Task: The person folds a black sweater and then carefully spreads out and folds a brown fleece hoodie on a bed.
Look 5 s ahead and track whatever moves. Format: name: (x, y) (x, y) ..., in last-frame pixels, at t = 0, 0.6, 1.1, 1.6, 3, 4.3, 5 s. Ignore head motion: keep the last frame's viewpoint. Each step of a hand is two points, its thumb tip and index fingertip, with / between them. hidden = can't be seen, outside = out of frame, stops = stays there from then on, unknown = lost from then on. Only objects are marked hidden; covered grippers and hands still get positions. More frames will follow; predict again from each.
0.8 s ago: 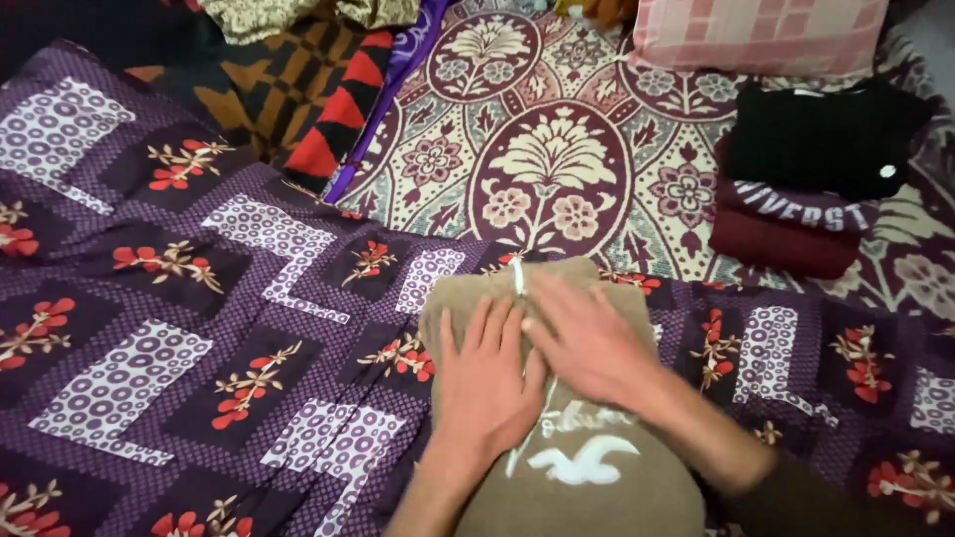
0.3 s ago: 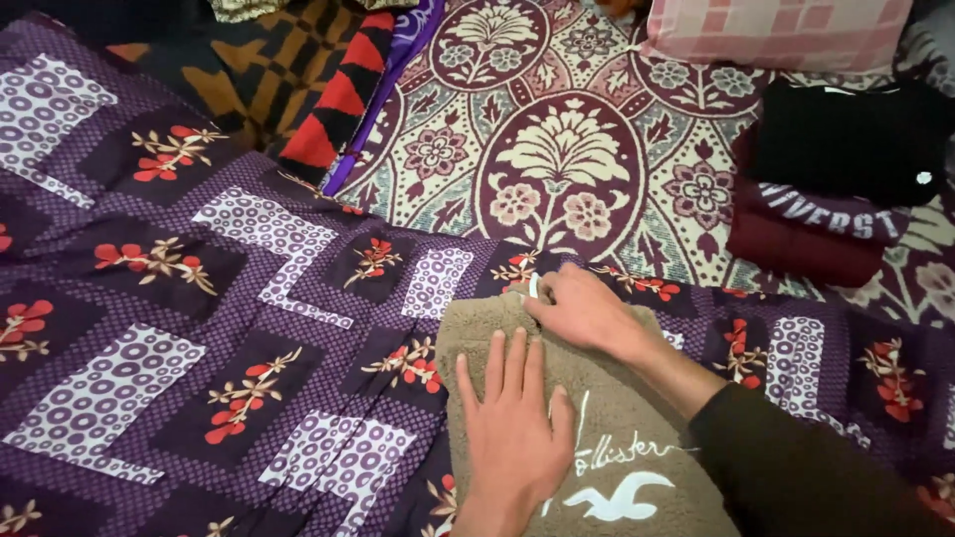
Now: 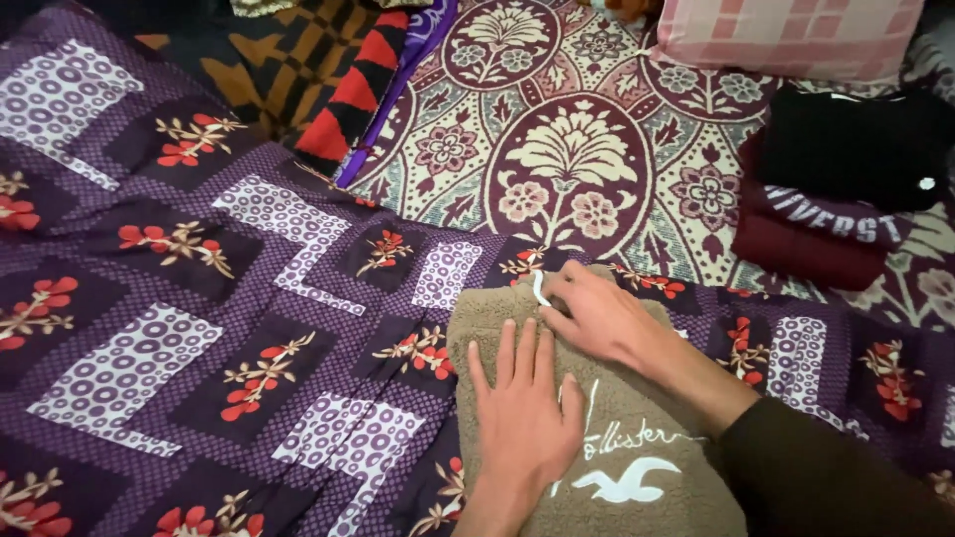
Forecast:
brown fleece hoodie: (585, 421) (595, 428) (597, 441) (605, 451) (605, 451) (577, 432) (603, 244)
left hand: (573, 377)/(544, 330) (579, 378)/(552, 329) (573, 377)/(545, 327) (575, 383)/(555, 335) outside (507, 410)/(447, 413) (533, 196)/(515, 215)
right hand: (541, 309)/(545, 301) (594, 350)/(585, 350) (614, 436)/(567, 417) (567, 375)/(592, 379) (597, 364)/(583, 324) (655, 401)/(618, 413) (679, 202)/(649, 210)

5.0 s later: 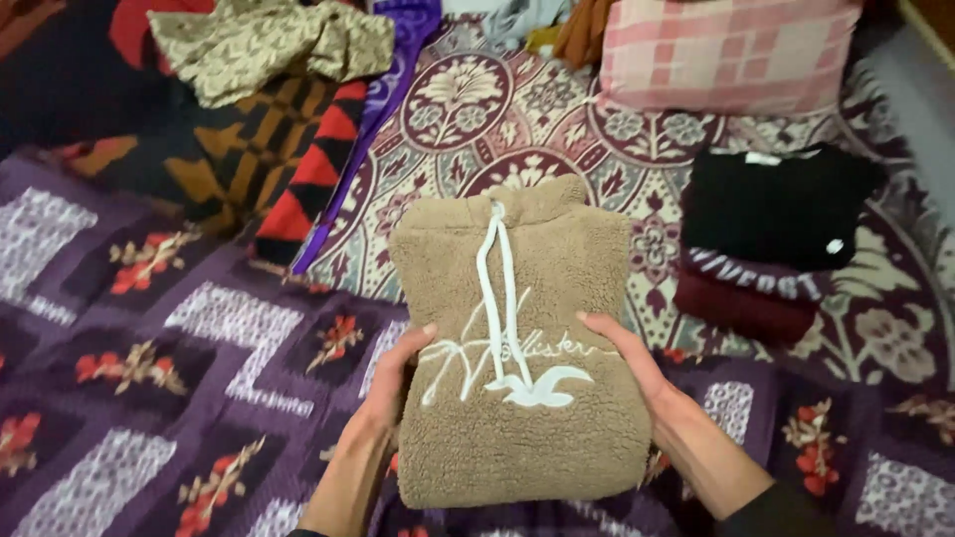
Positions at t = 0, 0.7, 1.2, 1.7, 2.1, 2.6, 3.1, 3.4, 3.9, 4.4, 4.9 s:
brown fleece hoodie: (518, 351) (594, 204) (585, 215) (585, 215) (585, 215) (585, 215) hidden hidden hidden hidden hidden
left hand: (441, 323)/(443, 320) (540, 186)/(516, 190) (575, 199)/(574, 178) (579, 196)/(571, 181) (510, 217)/(498, 206) (151, 311)/(117, 280) outside outside outside outside outside
right hand: (574, 318)/(564, 308) (631, 204)/(628, 215) (583, 205)/(598, 178) (583, 200)/(597, 177) (540, 204)/(551, 182) (175, 296)/(190, 247) outside outside outside outside outside

